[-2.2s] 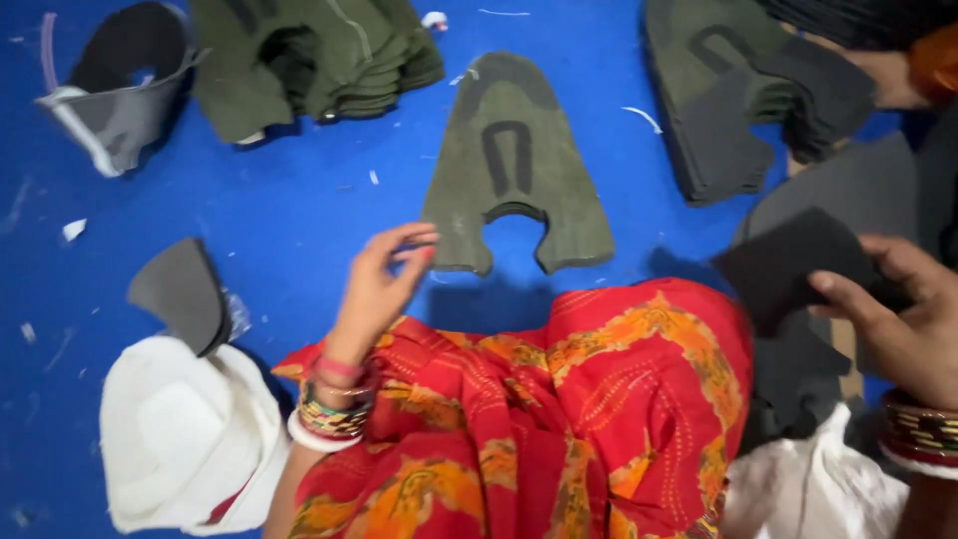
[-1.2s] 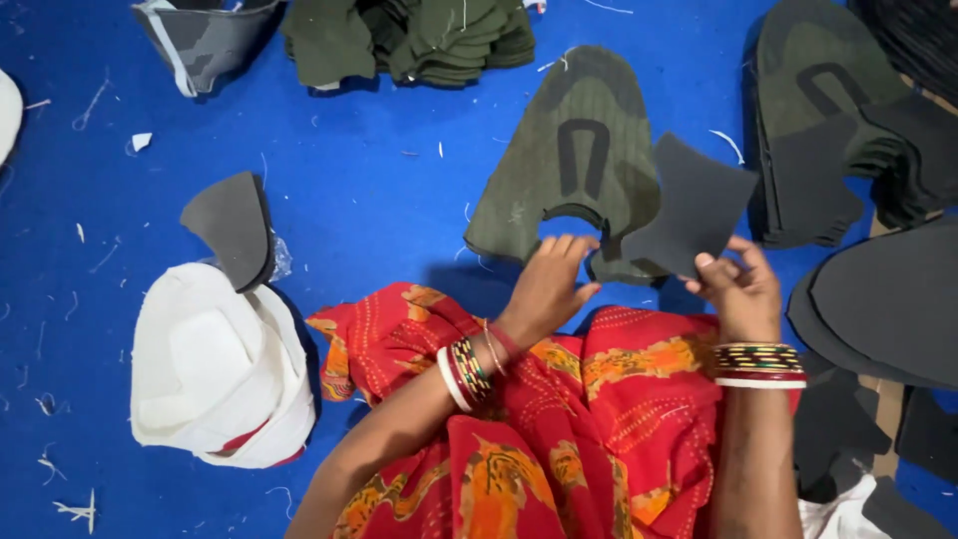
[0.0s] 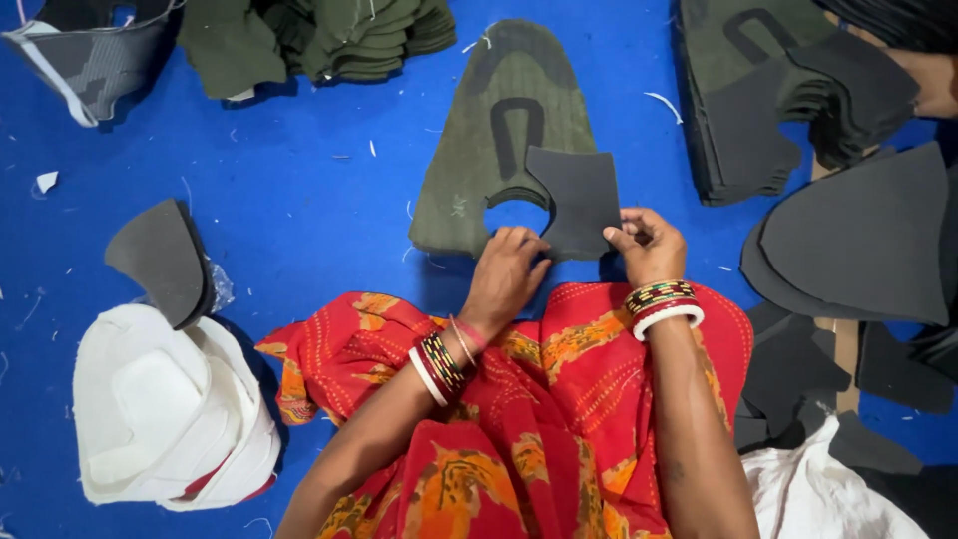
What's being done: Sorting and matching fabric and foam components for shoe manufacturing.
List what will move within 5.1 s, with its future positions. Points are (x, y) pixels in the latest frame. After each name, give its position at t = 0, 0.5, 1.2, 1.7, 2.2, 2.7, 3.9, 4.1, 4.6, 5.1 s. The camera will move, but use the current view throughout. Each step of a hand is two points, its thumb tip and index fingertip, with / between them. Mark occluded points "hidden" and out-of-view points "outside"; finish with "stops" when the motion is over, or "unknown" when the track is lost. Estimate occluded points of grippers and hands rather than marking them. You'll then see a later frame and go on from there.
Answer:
dark gray foam side panel: (576, 202) (576, 201) (585, 228) stops
dark gray foam side panel: hidden hidden hidden hidden (591, 193) (473, 205) (468, 209) (472, 214) (433, 235) (433, 235)
left hand: (547, 263)/(545, 247) (548, 262)/(545, 247) (550, 221)/(547, 166) (561, 223)/(537, 161) (478, 198)/(489, 181) (422, 223)/(420, 215) (421, 228)/(413, 214) (445, 218)/(431, 174) (509, 234)/(501, 174) (510, 255)/(498, 188)
right hand: (608, 230)/(620, 215) (610, 231)/(622, 214) (537, 228)/(561, 172) (737, 405)/(775, 430) (608, 265)/(615, 252) (494, 251)/(496, 242) (489, 250)/(504, 248) (488, 243)/(509, 236) (503, 225)/(521, 176) (499, 232)/(522, 182)

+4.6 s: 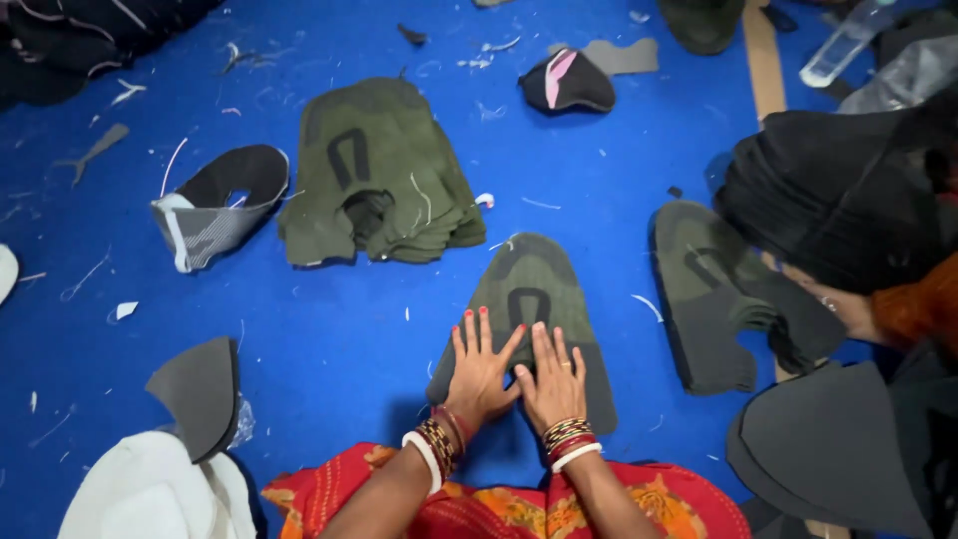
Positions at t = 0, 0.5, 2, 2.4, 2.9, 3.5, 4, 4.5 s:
left hand: (521, 376)/(520, 323) (522, 395)/(516, 334) (519, 398)/(525, 346) (521, 365)/(528, 346) (518, 360)/(524, 342) (509, 378)/(519, 340) (513, 383)/(525, 338) (516, 382)/(525, 340)
right hand: (518, 367)/(535, 327) (513, 373)/(536, 332) outside (560, 317)/(578, 264) unknown

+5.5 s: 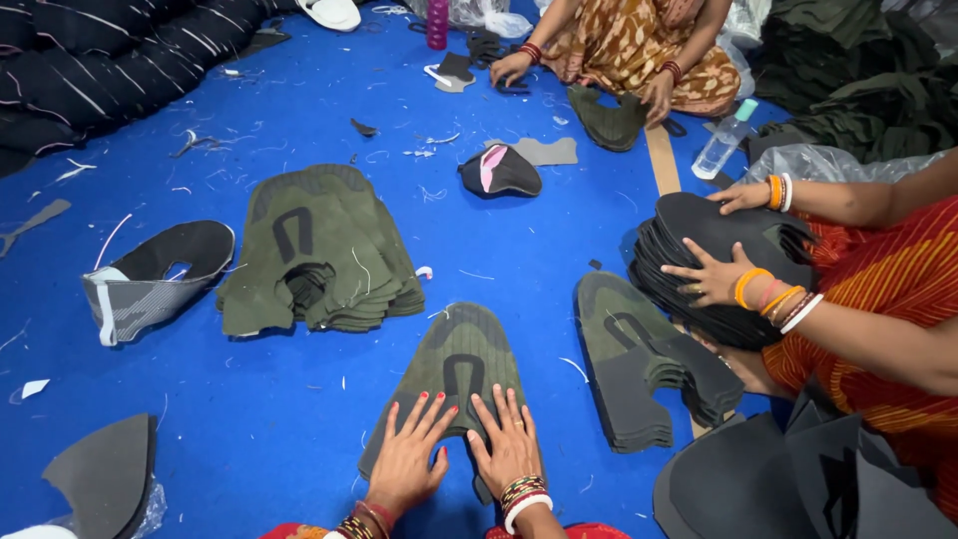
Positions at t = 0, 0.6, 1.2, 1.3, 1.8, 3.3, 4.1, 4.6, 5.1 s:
bunch of olive green shoe uppers: hidden hidden hidden hidden hidden (539, 226) (558, 189) (450, 332) (389, 358)
left hand: (443, 453)/(453, 407) (443, 449)/(452, 403) (443, 448)/(452, 402) (443, 449)/(453, 402) (442, 449)/(453, 401) (462, 441)/(459, 393) (464, 427)/(462, 395) (310, 352)/(315, 309) (354, 391)/(338, 332)

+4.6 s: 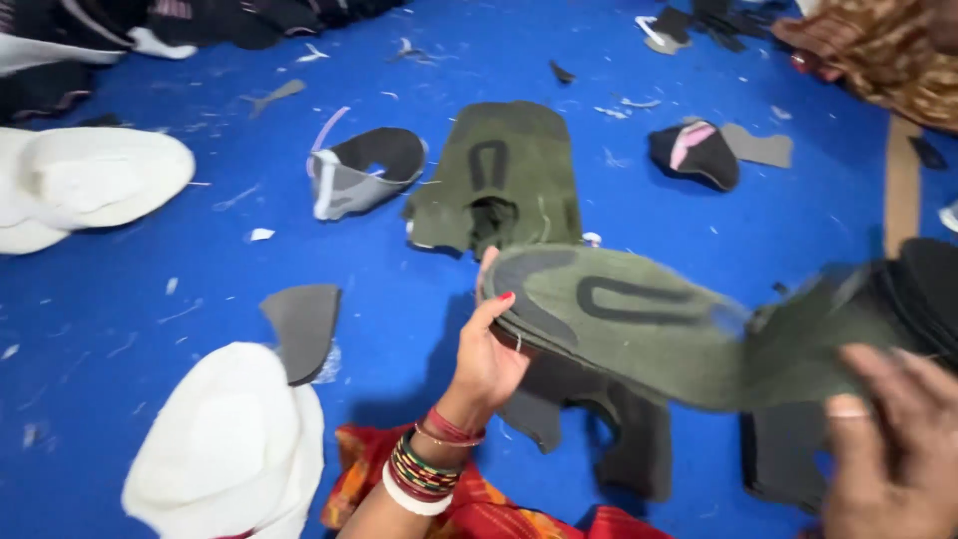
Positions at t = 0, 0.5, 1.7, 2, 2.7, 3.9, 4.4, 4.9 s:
bunch of olive green shoe uppers: (636, 322) (572, 325) (404, 302) (386, 302) (377, 306) stops
bunch of olive green shoe uppers: hidden hidden hidden hidden (747, 417) (640, 337) (613, 355) (632, 363)
left hand: (504, 294)/(510, 254) (545, 349)/(539, 286) (300, 296)/(300, 277) (342, 271)/(281, 260) (662, 423)/(684, 377) (592, 345)/(593, 294) (570, 371)/(569, 347) (559, 441)/(577, 425)
right hand: (833, 402)/(862, 371) (626, 377)/(644, 324) unknown

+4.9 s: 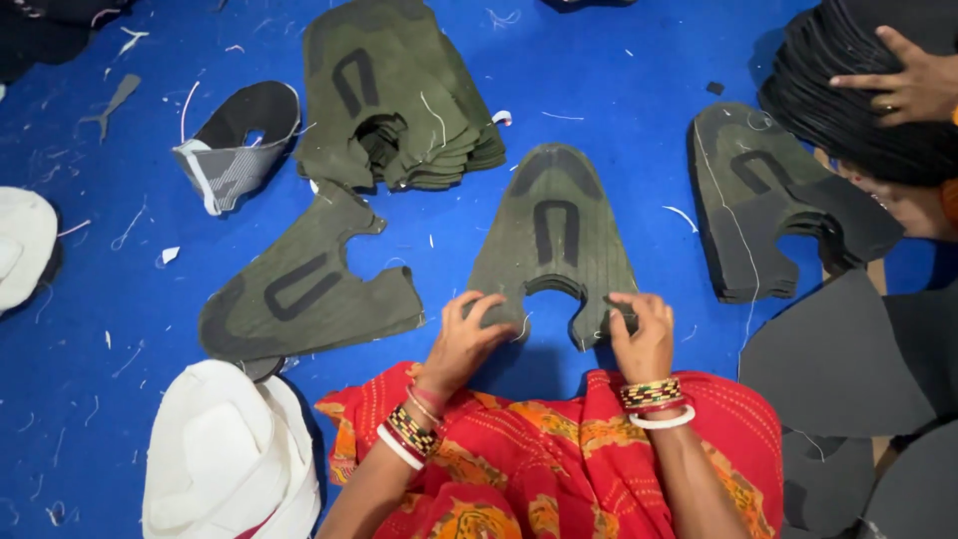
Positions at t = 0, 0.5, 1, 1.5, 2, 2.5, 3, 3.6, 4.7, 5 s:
dark gray foam side panel: hidden hidden hidden (902, 489) (500, 291) (489, 277) (488, 280) (480, 282) stops
dark gray foam side panel: hidden hidden hidden hidden hidden hidden hidden hidden (645, 339) (565, 242)
left hand: (502, 345)/(511, 324) (450, 368)/(465, 347) (474, 356)/(479, 339) (474, 349)/(481, 330) (485, 294)/(496, 285) (465, 276)/(466, 263) (460, 282)/(458, 271) (513, 277)/(510, 237) (592, 354)/(593, 311) (569, 301)/(573, 285)
right hand: (618, 310)/(616, 295) (770, 337)/(775, 334) (776, 471)/(846, 453) (893, 495)/(940, 491) (551, 314)/(564, 297) (516, 314)/(515, 302) (514, 318)/(515, 309) (528, 315)/(546, 313) (759, 369)/(770, 353) (640, 301)/(651, 273)

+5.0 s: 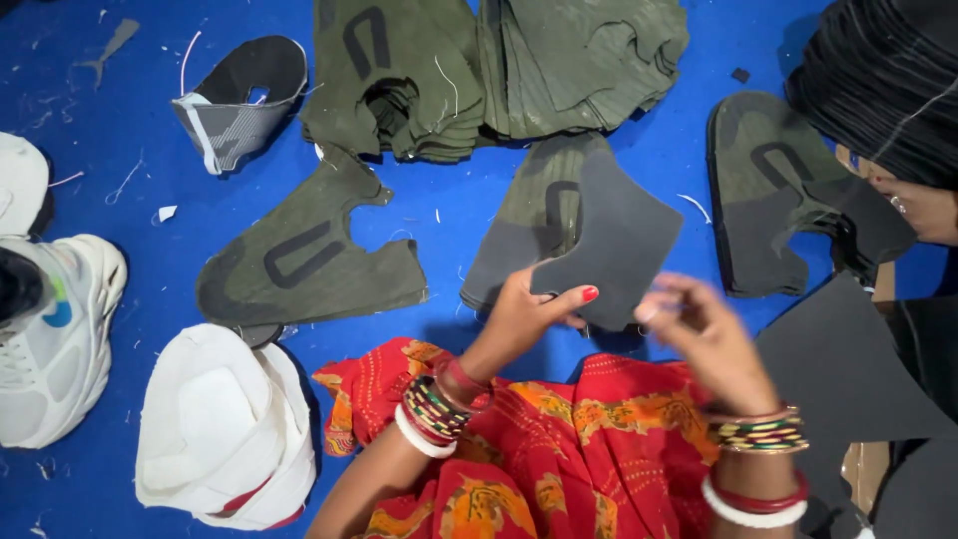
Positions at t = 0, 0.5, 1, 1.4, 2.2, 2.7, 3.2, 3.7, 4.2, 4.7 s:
bunch of olive green shoe uppers: (308, 258) (308, 258) (308, 258) (308, 258) (308, 258) (292, 277) (336, 267) (371, 264) (412, 236) (387, 250)
dark gray foam side panel: (617, 243) (617, 268) (609, 273) (611, 274) (583, 289) stops
gray curved foam toe piece: (259, 334) (259, 334) (259, 334) (259, 334) (259, 334) (241, 359) (249, 213) (356, 213) (103, 282) (45, 232)
left hand: (590, 298)/(593, 280) (587, 333)/(582, 297) (584, 331)/(576, 292) (583, 331)/(578, 318) (582, 334)/(579, 314) (211, 305)/(140, 322) (262, 257)/(229, 232) (325, 285)/(350, 243) (183, 310)/(133, 284) (351, 310)/(301, 242)
right hand: (664, 303)/(677, 274) (663, 304)/(668, 287) (650, 308)/(654, 294) (645, 309)/(650, 296) (621, 280)/(646, 244) (557, 275)/(586, 241) (411, 318)/(407, 292) (356, 311)/(366, 250) (434, 261)/(431, 232) (364, 292)/(357, 281)

